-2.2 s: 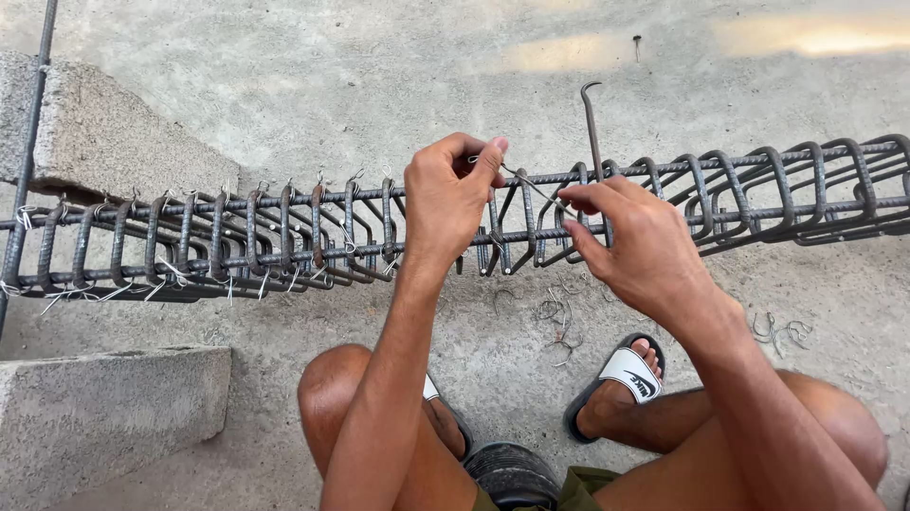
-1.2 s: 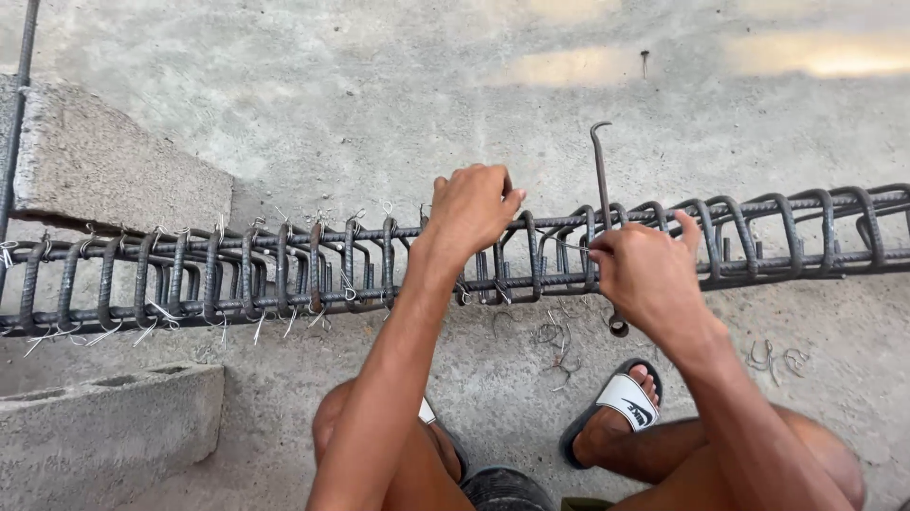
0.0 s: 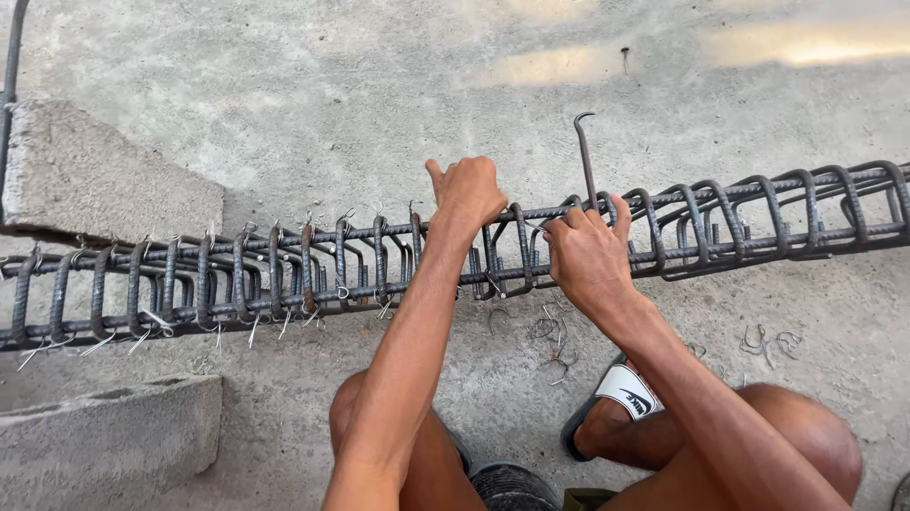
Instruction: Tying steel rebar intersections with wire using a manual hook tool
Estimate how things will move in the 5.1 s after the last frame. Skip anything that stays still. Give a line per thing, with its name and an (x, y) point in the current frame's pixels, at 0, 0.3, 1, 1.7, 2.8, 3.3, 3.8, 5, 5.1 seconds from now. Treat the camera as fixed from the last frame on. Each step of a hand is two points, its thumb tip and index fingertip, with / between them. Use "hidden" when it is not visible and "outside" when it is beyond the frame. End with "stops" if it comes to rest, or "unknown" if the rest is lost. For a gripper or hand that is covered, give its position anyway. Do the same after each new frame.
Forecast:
steel rebar tying hook tool: (591, 199) (591, 199) (591, 199) (591, 199) (591, 199) (591, 199) (591, 199) (608, 222) (611, 222)
short piece of tie wire: (532, 227) (531, 226) (517, 207) (533, 218) (520, 207) (547, 199) (529, 200) hidden hidden
left hand: (489, 192)/(484, 190) (494, 185)/(485, 184) (499, 179)/(500, 179) (506, 189)/(519, 179) (511, 179)/(509, 179) (528, 197)/(536, 191) (529, 205)/(509, 200) (521, 190)/(514, 183) (525, 192)/(513, 184)
right hand: (549, 236)/(553, 232) (545, 239)/(547, 236) (546, 237)/(551, 235) (556, 227)/(555, 227) (553, 219)/(552, 214) (544, 203)/(546, 215) (536, 202)/(531, 209) (594, 262)/(604, 251) (599, 263)/(612, 246)

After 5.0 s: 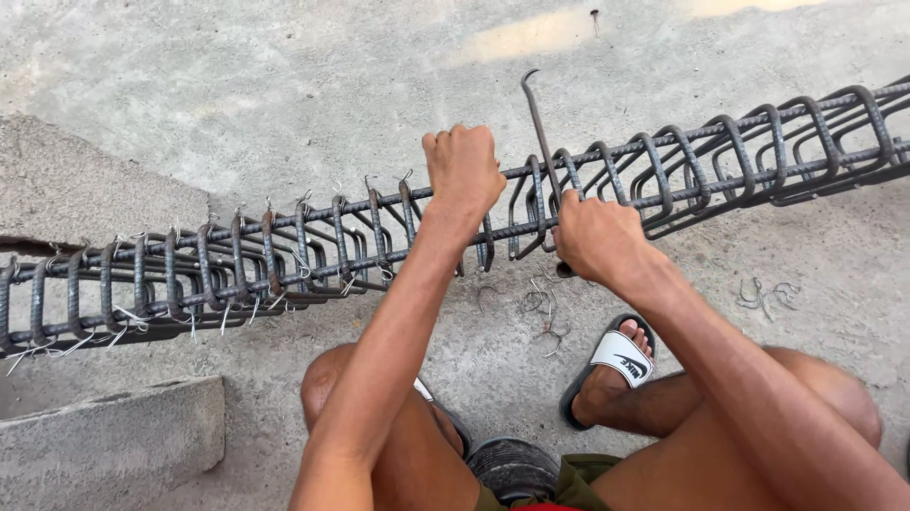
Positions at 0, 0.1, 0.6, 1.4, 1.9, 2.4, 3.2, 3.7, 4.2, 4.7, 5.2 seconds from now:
steel rebar tying hook tool: (552, 173) (553, 172) (590, 254) (512, 303) (531, 299) (556, 296) (573, 271) (557, 275) (548, 273) (562, 247) (574, 229)
left hand: (489, 166)/(480, 159) (493, 168)/(480, 161) (505, 166)/(485, 158) (509, 178)/(492, 157) (500, 160)/(497, 142) (487, 161)/(490, 146) (493, 161)/(483, 163) (491, 163)/(489, 153) (489, 159)/(484, 149) (502, 169)/(490, 167) (515, 140)/(485, 158)
right hand: (563, 227)/(574, 217) (568, 228)/(581, 211) (688, 260)/(681, 235) (623, 263)/(619, 242) (608, 298)/(605, 277) (621, 314)/(611, 294) (635, 299)/(607, 284) (616, 304)/(584, 289) (607, 303)/(576, 287) (656, 266)/(634, 259) (666, 261)/(659, 255)

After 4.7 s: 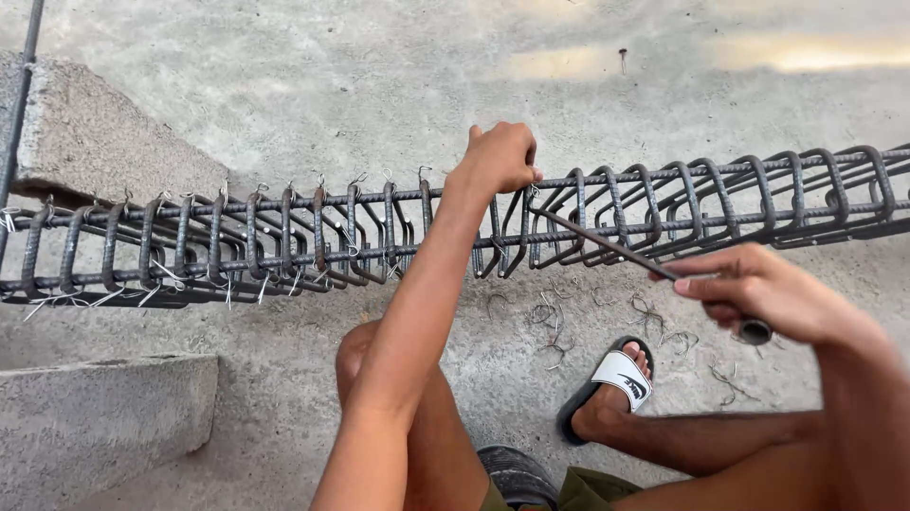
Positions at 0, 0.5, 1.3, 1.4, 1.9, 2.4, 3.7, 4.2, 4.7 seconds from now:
steel rebar tying hook tool: (631, 255) (644, 251) (671, 216) (668, 210) (655, 208) (649, 210) (649, 212) (655, 217) (656, 218)
short piece of tie wire: (532, 189) (535, 185) (538, 176) (538, 174) (540, 168) (534, 170) (542, 178) (544, 170) (547, 170)
left hand: (538, 179)/(526, 175) (558, 153)/(524, 167) (536, 174)/(523, 168) (540, 171)/(525, 172) (540, 173)/(525, 176) (529, 180)/(513, 175) (541, 169)/(523, 167) (548, 182)/(529, 168) (550, 183)/(532, 173)
right hand: (686, 289)/(661, 280) (702, 284)/(692, 278) (729, 260)/(718, 242) (729, 256)/(716, 242) (714, 252)/(700, 235) (708, 251)/(697, 239) (711, 254)/(696, 242) (716, 259)/(707, 245) (716, 258)/(704, 251)

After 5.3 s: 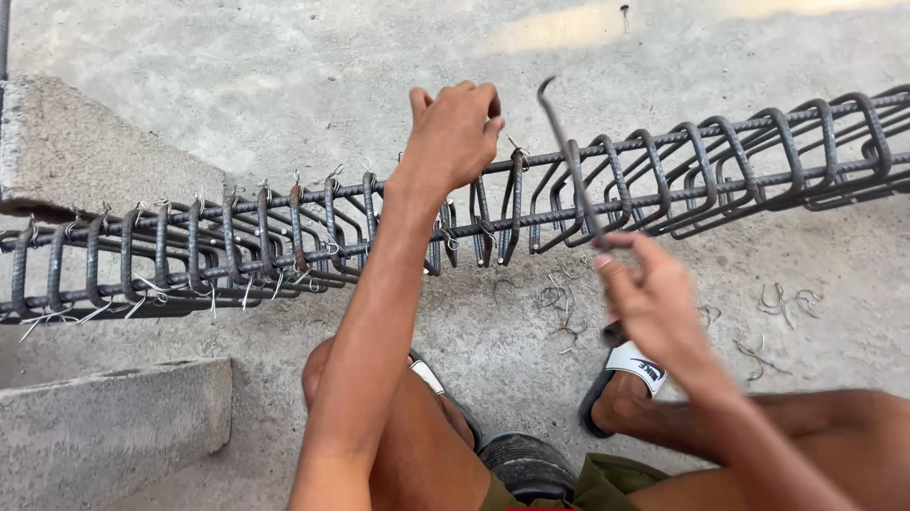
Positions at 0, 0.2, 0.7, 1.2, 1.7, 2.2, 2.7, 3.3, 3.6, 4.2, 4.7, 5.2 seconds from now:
steel rebar tying hook tool: (582, 196) (544, 227) (522, 234) (555, 217) (529, 233) (555, 235) (784, 379) outside outside (821, 466) (767, 446) (737, 435)
left hand: (500, 120)/(494, 124) (498, 112)/(496, 117) (491, 103)/(496, 113) (502, 106)/(501, 114) (501, 109)/(499, 116) (507, 112)/(501, 119) (517, 134)/(485, 147) (506, 122)/(482, 123) (508, 124)/(485, 124) (513, 131)/(492, 127) (519, 133)/(497, 133) (520, 135)/(499, 133)
right hand: (600, 262)/(591, 247) (543, 288)/(537, 270) (525, 290)/(525, 276) (556, 273)/(551, 255) (535, 291)/(536, 272) (556, 295)/(552, 274) (780, 470)/(754, 427) outside outside outside outside/(742, 497) outside/(720, 491)

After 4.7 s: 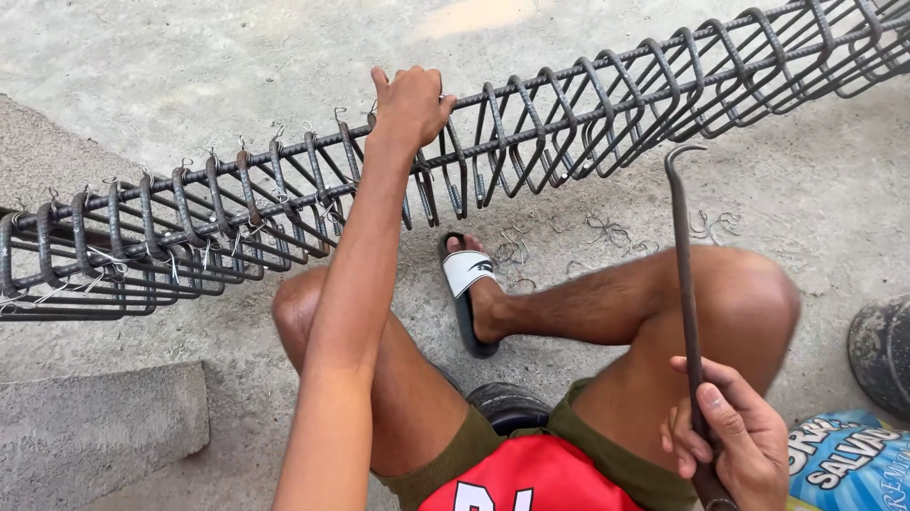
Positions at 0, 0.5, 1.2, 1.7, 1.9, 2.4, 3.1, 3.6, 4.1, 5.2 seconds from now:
steel rebar tying hook tool: (688, 312) (663, 307) (480, 288) (548, 278) (558, 295) (614, 284) (617, 239) (557, 131) (523, 132) (536, 152)
short piece of tie wire: (444, 97) (444, 97) (444, 97) (444, 97) (444, 97) (444, 97) (444, 97) (444, 97) (444, 97) (425, 99)
left hand: (453, 101)/(433, 103) (454, 101)/(436, 103) (461, 106)/(443, 98) (461, 114)/(442, 110) (464, 113)/(445, 109) (466, 115)/(445, 114) (457, 102)/(447, 113) (412, 102)/(406, 94) (422, 102)/(409, 99) (437, 104)/(428, 116)
right hand: (711, 392)/(676, 360) (694, 388)/(657, 358) (498, 301)/(491, 295) (572, 281)/(563, 284) (582, 296)/(574, 296) (637, 277)/(648, 287) (676, 241)/(649, 250) (604, 148)/(587, 137) (572, 153)/(558, 143) (593, 173)/(579, 164)

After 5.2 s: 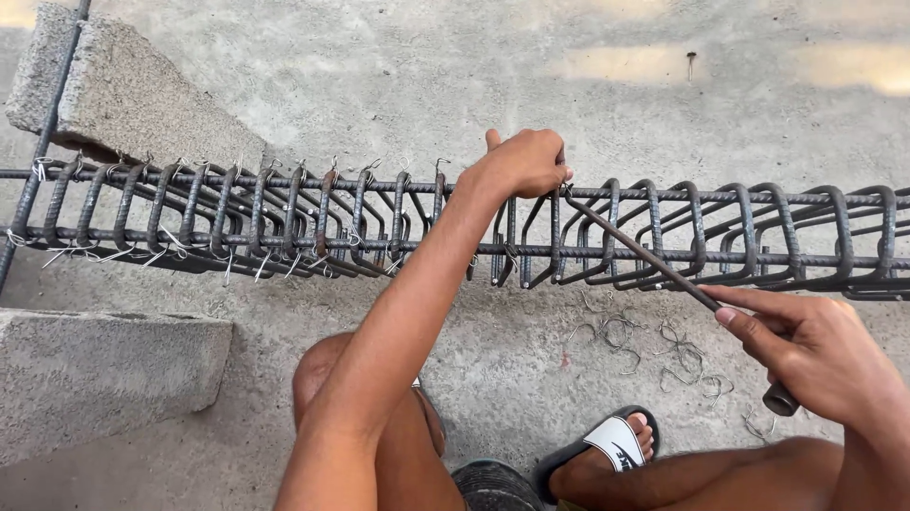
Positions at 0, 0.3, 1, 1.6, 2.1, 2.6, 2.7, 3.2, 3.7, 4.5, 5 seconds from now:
steel rebar tying hook tool: (663, 268) (659, 265) (661, 278) (670, 272) (669, 277) (661, 270) (659, 268) (657, 264) (654, 263) (662, 261) (732, 246)
left hand: (566, 172)/(551, 178) (563, 168)/(548, 179) (569, 164)/(547, 173) (558, 195)/(551, 179) (572, 204)/(554, 185) (582, 185)/(552, 190) (583, 181)/(553, 189) (558, 169)/(563, 178) (562, 165)/(552, 175) (558, 157)/(549, 168) (568, 126)/(551, 130)
right hand: (726, 322)/(709, 300) (724, 321)/(713, 292) (724, 324)/(711, 307) (732, 320)/(725, 306) (722, 320)/(720, 306) (712, 317)/(706, 299) (710, 315)/(701, 297) (711, 311)/(704, 281) (703, 308)/(699, 283) (715, 310)/(710, 286) (792, 313)/(784, 283)

